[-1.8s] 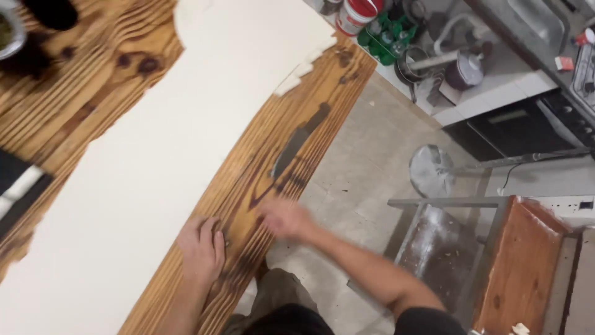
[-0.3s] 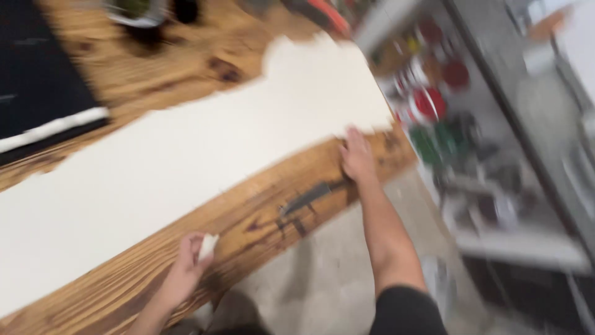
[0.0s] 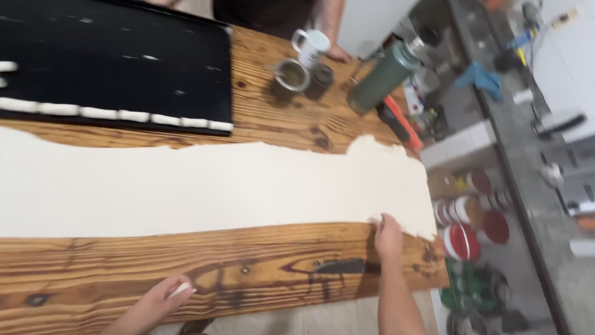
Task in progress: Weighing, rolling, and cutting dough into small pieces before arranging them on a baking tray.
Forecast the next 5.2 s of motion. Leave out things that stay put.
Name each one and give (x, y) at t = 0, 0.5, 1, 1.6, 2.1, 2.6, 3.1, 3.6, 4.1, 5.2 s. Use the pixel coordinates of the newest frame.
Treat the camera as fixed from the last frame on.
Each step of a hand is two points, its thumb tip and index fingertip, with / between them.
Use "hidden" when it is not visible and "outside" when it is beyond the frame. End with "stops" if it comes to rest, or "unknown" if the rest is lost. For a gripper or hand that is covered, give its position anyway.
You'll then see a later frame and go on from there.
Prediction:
small dough roll: (181, 290) (16, 298) outside outside outside outside outside outside outside outside
small dough roll: (376, 220) (143, 286) (135, 295) (124, 305) (144, 285) (161, 267) outside outside stops
left hand: (193, 290)/(191, 293) (21, 309)/(26, 285) outside outside outside outside outside outside outside outside
right hand: (378, 220)/(383, 214) (152, 289)/(146, 273) (123, 290)/(144, 259) (123, 303)/(130, 284) (116, 239)/(140, 211) (158, 263)/(164, 266) outside outside (16, 284)/(35, 259) outside

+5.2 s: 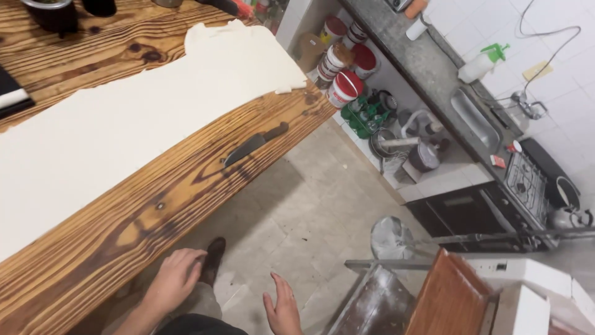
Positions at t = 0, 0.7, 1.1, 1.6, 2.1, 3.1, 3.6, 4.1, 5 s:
small dough roll: (283, 90) (283, 90) (274, 80) (252, 140) (169, 213) outside hidden hidden outside
small dough roll: (297, 86) (297, 86) hidden hidden hidden outside outside outside outside
left hand: (198, 266)/(205, 256) (245, 149)/(248, 140) (227, 220)/(215, 218) (247, 274)/(244, 267) (222, 331)/(209, 322) outside outside outside outside
right hand: (266, 293)/(272, 273) (296, 114)/(295, 96) (277, 80)/(271, 75) (254, 140)/(246, 144) outside outside outside outside outside

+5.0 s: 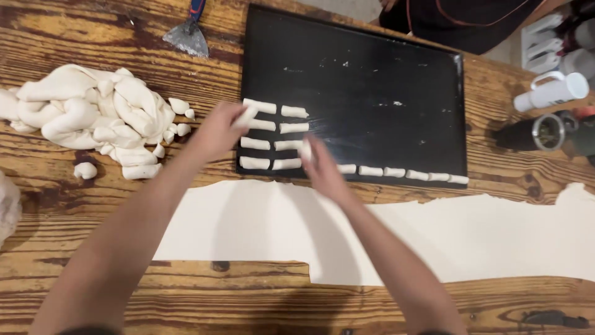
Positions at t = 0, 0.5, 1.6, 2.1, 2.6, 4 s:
small dough roll: (245, 116) (258, 92) stops
small dough roll: (306, 151) (287, 97) (290, 91) stops
long flat dough sheet: (381, 237) (381, 237) (381, 237) (381, 237) (381, 237) (414, 250)
left hand: (248, 128)/(245, 128) (248, 93)/(258, 88) (232, 323)/(240, 304) outside/(271, 315) (330, 333)/(331, 303) (380, 302)/(387, 273)
right hand: (303, 158)/(307, 135) (286, 99)/(283, 92) outside/(322, 328) outside outside/(334, 315) (394, 283)/(396, 258)

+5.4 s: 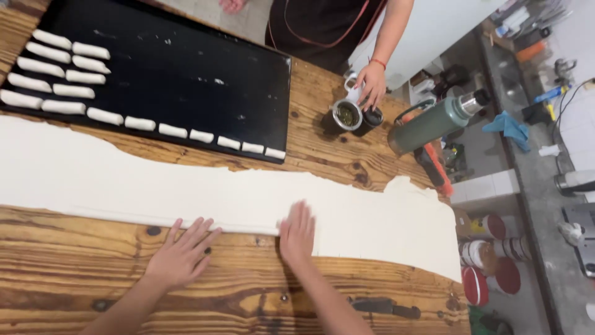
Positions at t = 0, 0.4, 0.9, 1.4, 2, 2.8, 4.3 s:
long flat dough sheet: (214, 197) (227, 200) (279, 203) (273, 205) (310, 209) (355, 214) (385, 215)
left hand: (211, 256)/(220, 229) (262, 267)/(269, 239) (268, 256)/(281, 231) (266, 261)/(276, 234) (332, 266)/(338, 240) (385, 261)/(382, 236) (438, 275)/(442, 253)
right hand: (287, 222)/(298, 204) (298, 231)/(306, 212) (303, 256)/(303, 231) (340, 223)/(349, 207) (349, 264)/(349, 241) (398, 238)/(406, 221) (448, 249)/(455, 235)

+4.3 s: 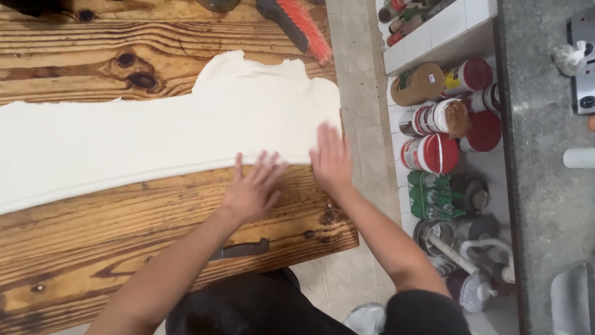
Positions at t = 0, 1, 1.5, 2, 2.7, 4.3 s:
black-handled kitchen knife: (238, 249) (238, 249) (238, 249) (113, 151) outside (46, 186)
long flat dough sheet: (149, 140) (63, 166) (172, 127) stops
left hand: (281, 196)/(288, 164) (139, 211)/(132, 180) outside outside outside outside
right hand: (310, 150)/(319, 128) (303, 185)/(311, 161) unknown

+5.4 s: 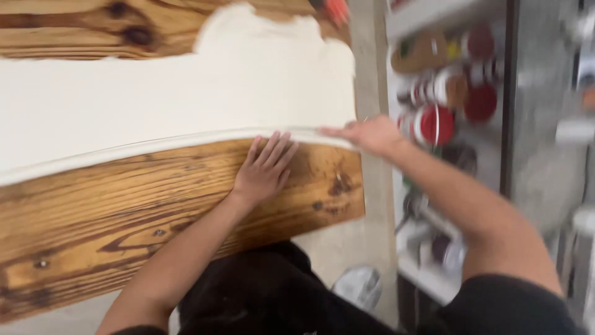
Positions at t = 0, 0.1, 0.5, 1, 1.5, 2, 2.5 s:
black-handled kitchen knife: (318, 130) (341, 132) (381, 158) (344, 131) (333, 185) (335, 213) (261, 164)
tiny dough scrap: hidden hidden (387, 137) (387, 137) (371, 139) (332, 219) hidden
left hand: (289, 169)/(298, 145) (307, 173)/(319, 148) (349, 166)/(357, 138) (342, 158)/(347, 129) (350, 141)/(352, 128) (321, 210)/(319, 206) (104, 264)/(109, 274)
right hand: (358, 132)/(319, 130) (390, 138)/(354, 133) (406, 183)/(405, 155) (363, 160)/(376, 131) (358, 216)/(364, 188) (339, 240)/(351, 213) (240, 226)/(238, 188)

